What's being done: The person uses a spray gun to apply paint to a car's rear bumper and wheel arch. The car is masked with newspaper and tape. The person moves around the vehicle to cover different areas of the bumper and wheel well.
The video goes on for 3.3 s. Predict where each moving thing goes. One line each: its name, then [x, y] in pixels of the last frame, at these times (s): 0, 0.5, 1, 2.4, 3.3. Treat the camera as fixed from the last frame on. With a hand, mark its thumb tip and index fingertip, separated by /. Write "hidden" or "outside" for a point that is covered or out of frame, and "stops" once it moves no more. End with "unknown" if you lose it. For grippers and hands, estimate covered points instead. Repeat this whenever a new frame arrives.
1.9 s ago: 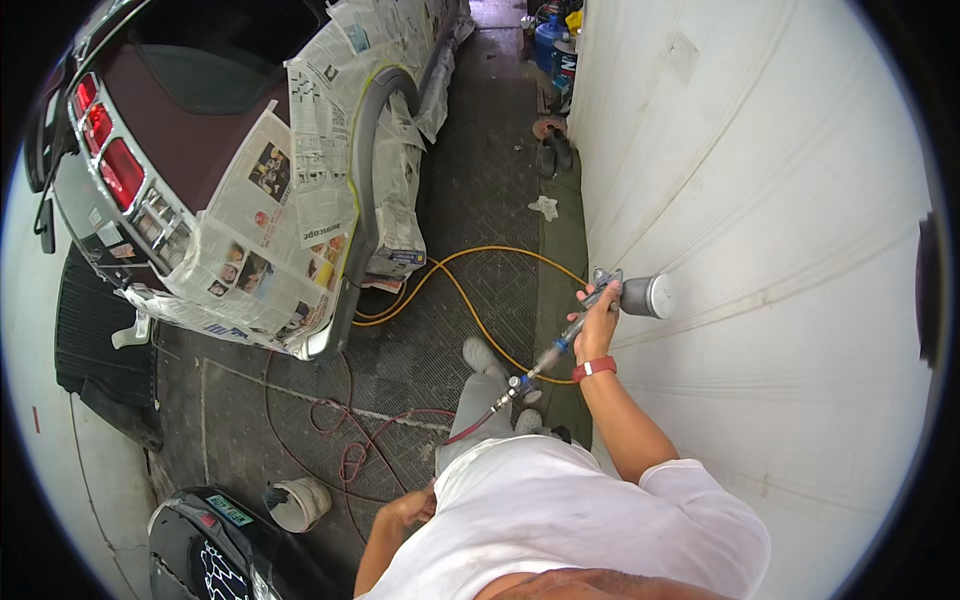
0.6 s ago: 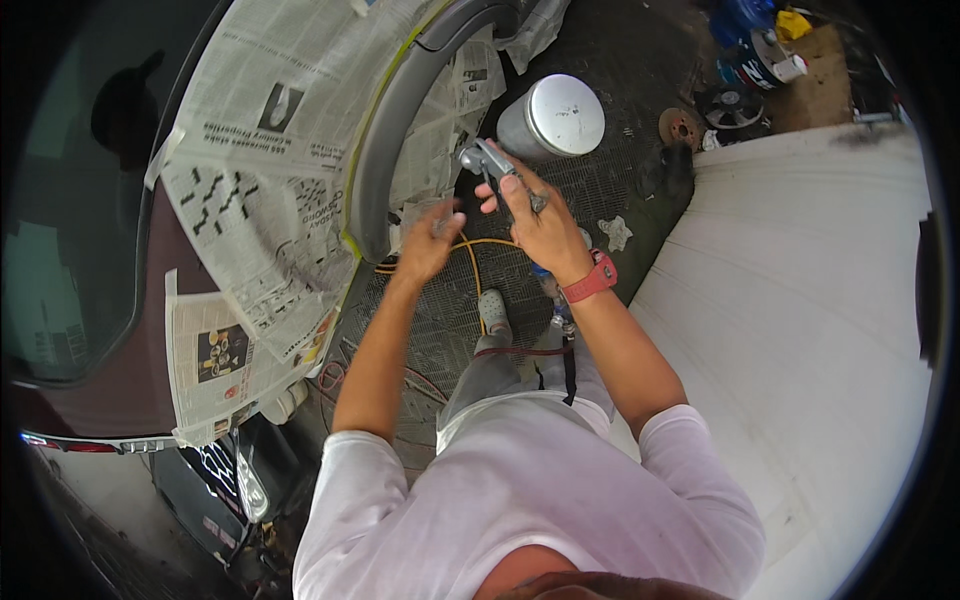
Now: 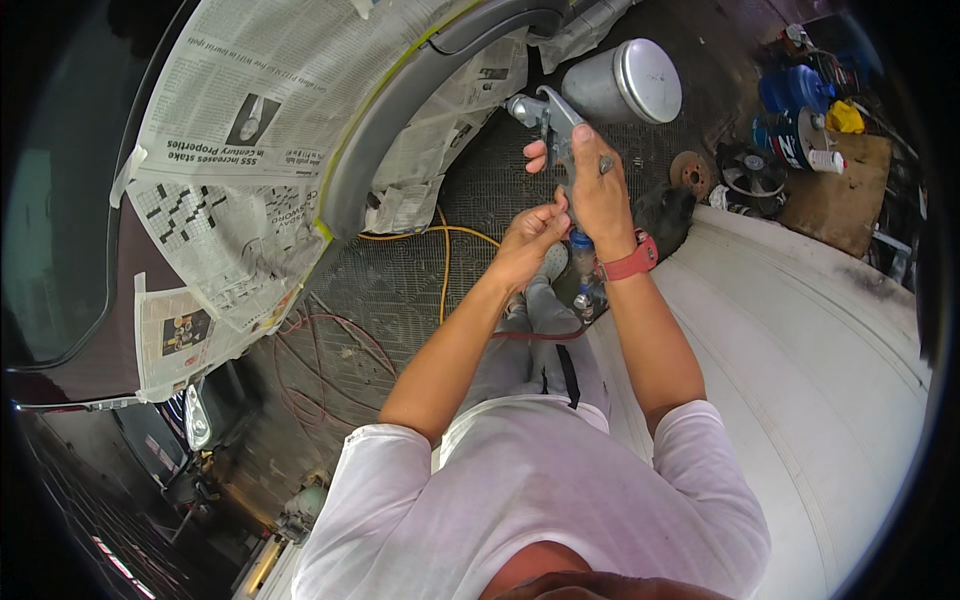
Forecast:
silver spray gun with paint cup: [567, 117] [537, 97] [471, 125] [488, 183] [460, 200]
red air hose: [533, 336] [500, 288] [486, 235] [505, 286] [501, 292]
left hand: [563, 216]/[577, 219] [509, 111]/[474, 62] [439, 86]/[401, 59] [448, 88]/[421, 64] [387, 150]/[334, 166]
right hand: [584, 119]/[540, 133] [554, 94]/[519, 106] [483, 123]/[460, 117] [501, 189]/[469, 168] [469, 210]/[444, 184]

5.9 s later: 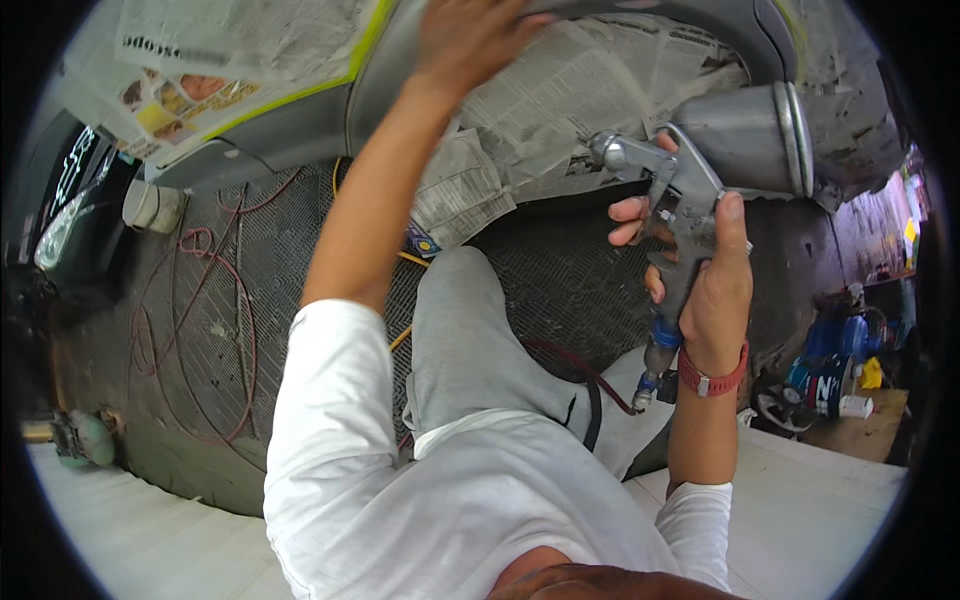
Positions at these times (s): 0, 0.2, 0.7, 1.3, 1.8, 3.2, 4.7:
silver spray gun with paint cup: [691, 180] [679, 186] [678, 190] [611, 193] [649, 183] [648, 206] [781, 80]
red air hose: [585, 372] [612, 361] [631, 349] [447, 351] [512, 358] [518, 382] [213, 374]
left hand: [550, 24]/outside [379, 137]/[392, 108] [587, 4]/outside [392, 128]/[415, 101] [426, 77]/[436, 57] [398, 123]/[420, 96] outside
right hand: [740, 181]/[661, 146] [718, 191]/[638, 180] [718, 189]/[636, 174] [647, 202]/[578, 183] [687, 195]/[613, 165] [677, 221]/[618, 190] [826, 79]/[739, 52]

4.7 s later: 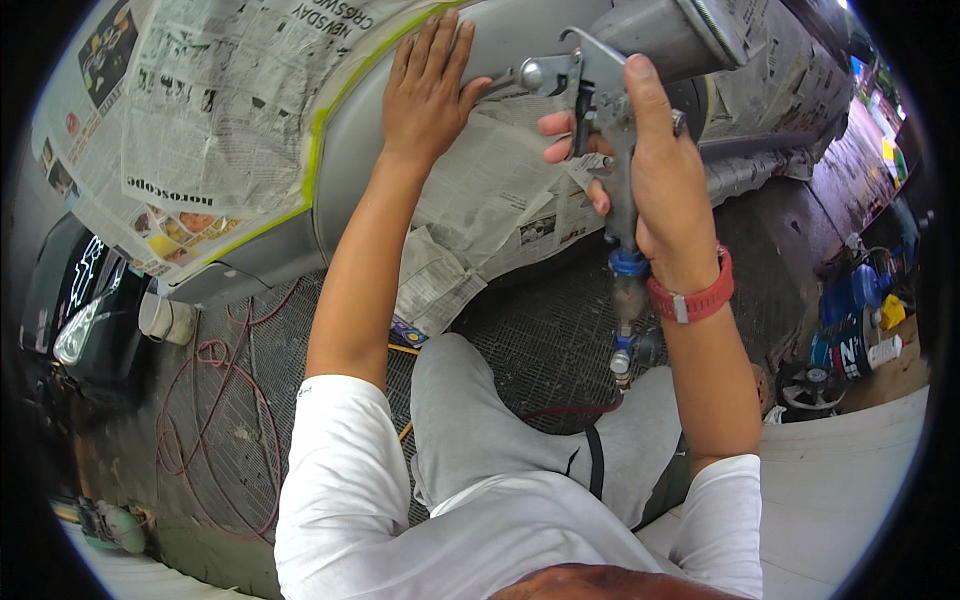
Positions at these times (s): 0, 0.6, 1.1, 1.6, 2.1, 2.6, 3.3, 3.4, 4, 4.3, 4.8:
silver spray gun with paint cup: [607, 87] [518, 141] [592, 116] [685, 134] [662, 137] [522, 159] [462, 207] [460, 214] [461, 222] [450, 227] [450, 236]
red air hose: [218, 405] [190, 415] [189, 405] [207, 394] [202, 386] [189, 396] [182, 408] stops
left hand: [492, 78]/[477, 23] [383, 190]/[350, 163] [398, 159]/[360, 116] [580, 58]/[589, 7] [522, 76]/[505, 16] [401, 192]/[360, 166] [369, 225]/[333, 238] [395, 183]/[333, 201] [364, 206]/[373, 227] [310, 253]/[324, 261] [320, 215]/[286, 240]
right hand: [637, 56]/[572, 83] [540, 120]/[496, 141] [628, 92]/[555, 125] [727, 122]/[649, 127] [702, 121]/[631, 117] [544, 139]/[498, 145] [472, 191]/[453, 191] [464, 197]/[450, 198] [466, 205]/[450, 207] [455, 212]/[442, 211] [456, 223]/[442, 225]

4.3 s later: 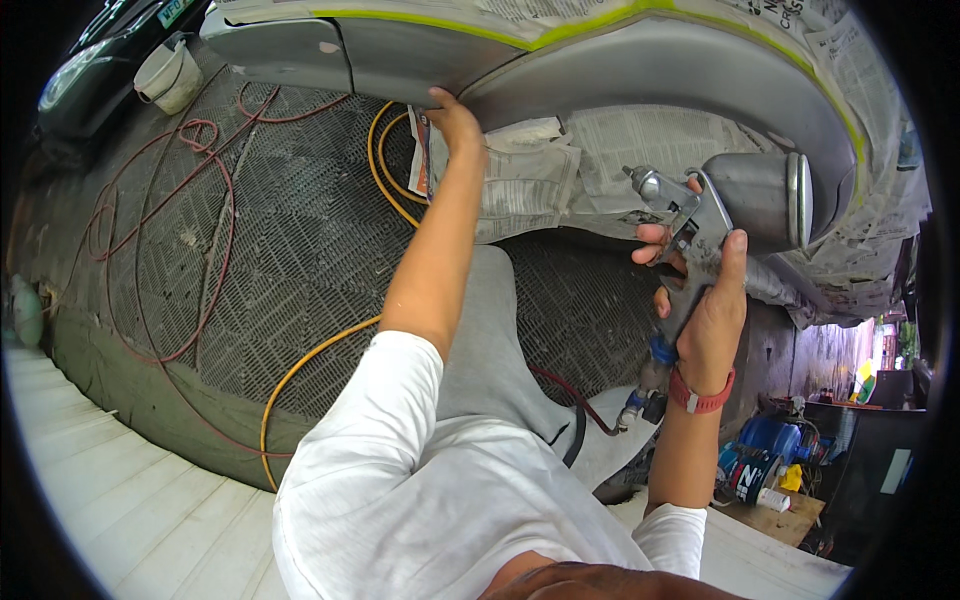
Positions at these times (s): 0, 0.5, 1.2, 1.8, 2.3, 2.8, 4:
silver spray gun with paint cup: [706, 217] [696, 221] [674, 231] [794, 301] [846, 295] [881, 318] [859, 312]
red air hose: [173, 202] [181, 193] [309, 168] [730, 394] [889, 314] hidden [908, 285]
left hand: [430, 85]/[423, 102] [504, 64]/[432, 56] [418, 85]/[361, 74] [744, 127]/[788, 123] [784, 186]/[817, 195] [777, 172]/[803, 177] [785, 209]/[799, 217]
right hand: [746, 227]/[690, 190] [733, 230]/[675, 197] [698, 237]/[654, 204] [811, 321]/[779, 275] [854, 305]/[840, 276] [887, 327]/[876, 304] [870, 311]/[854, 301]

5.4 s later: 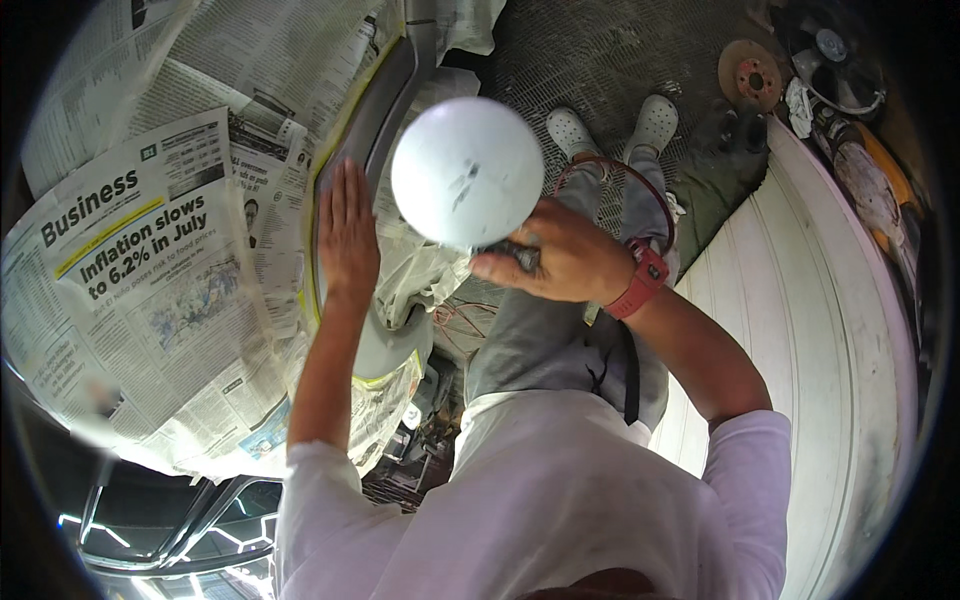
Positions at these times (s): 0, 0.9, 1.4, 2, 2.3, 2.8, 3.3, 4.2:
silver spray gun with paint cup: [468, 225] [559, 223] [561, 190] [560, 183] [552, 198] [527, 212] [519, 230] outside
red air hose: [638, 177] [672, 175] [663, 147] [660, 175] [654, 195] [652, 200] [650, 207] outside
left hand: [371, 214]/[359, 170] [408, 107]/[416, 91] [432, 46]/[432, 23] [437, 78]/[435, 74] [399, 139]/[386, 125] [377, 226]/[372, 199] [326, 295]/[333, 255] [431, 69]/[437, 51]
right hand: [473, 275]/[465, 233] [558, 260]/[548, 227] [555, 224]/[554, 196] [555, 219]/[552, 195] [548, 233]/[544, 208] [526, 250]/[520, 221] [520, 270]/[509, 233] outside

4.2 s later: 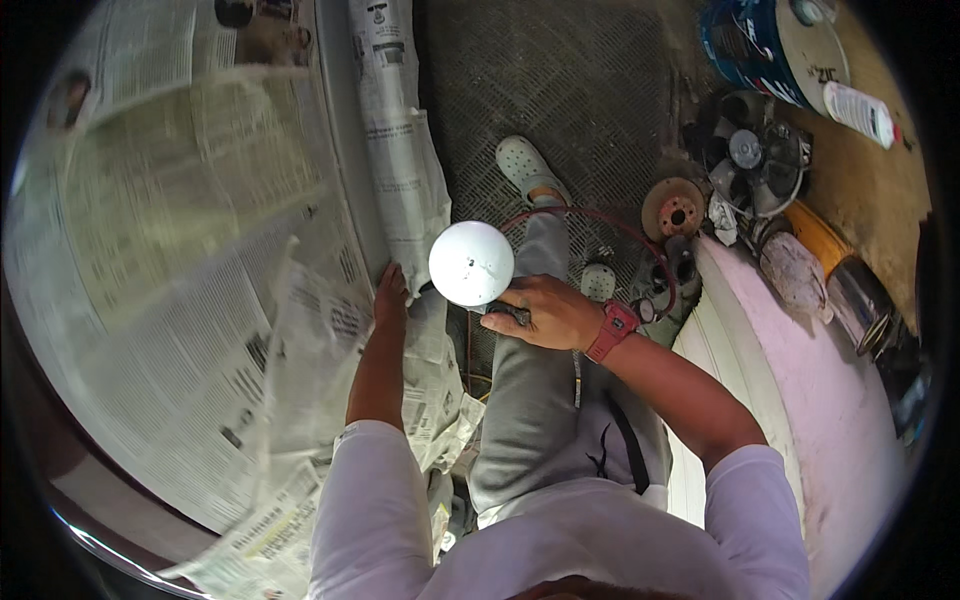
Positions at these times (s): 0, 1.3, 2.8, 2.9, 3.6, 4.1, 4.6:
left hand: [401, 299]/[402, 279] outside unknown

